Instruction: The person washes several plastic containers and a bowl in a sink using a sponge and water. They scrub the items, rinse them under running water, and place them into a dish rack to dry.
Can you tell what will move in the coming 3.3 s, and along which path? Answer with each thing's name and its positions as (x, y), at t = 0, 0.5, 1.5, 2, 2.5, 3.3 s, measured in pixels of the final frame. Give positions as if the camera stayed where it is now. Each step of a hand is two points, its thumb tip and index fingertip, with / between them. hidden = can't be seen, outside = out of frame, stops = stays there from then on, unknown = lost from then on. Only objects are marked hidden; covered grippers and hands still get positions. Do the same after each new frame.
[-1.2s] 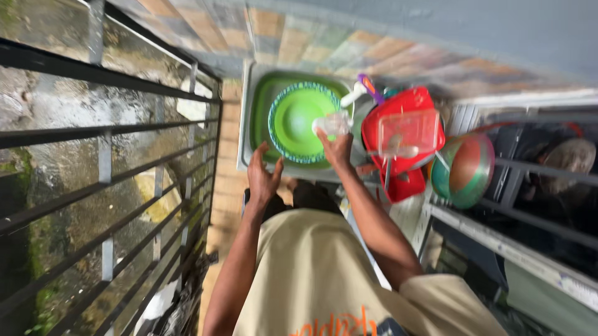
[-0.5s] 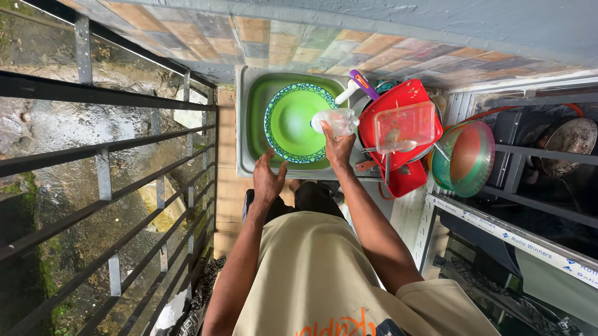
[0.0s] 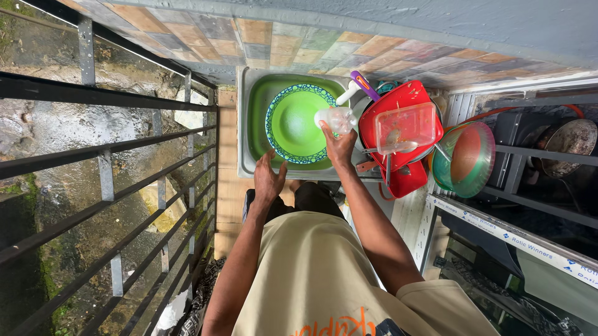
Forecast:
clear plastic soap bottle: (335, 119) (335, 118) (334, 133) (299, 157) (304, 168) (307, 164)
left hand: (285, 163)/(273, 150) (285, 162)/(272, 149) (296, 150)/(289, 145) (300, 148)/(299, 151) (302, 157)/(297, 164) (301, 156)/(297, 159)
right hand: (321, 124)/(331, 115) (323, 122)/(333, 115) (318, 139)/(333, 120) (317, 151)/(315, 141) (300, 149)/(296, 155) (303, 149)/(299, 155)

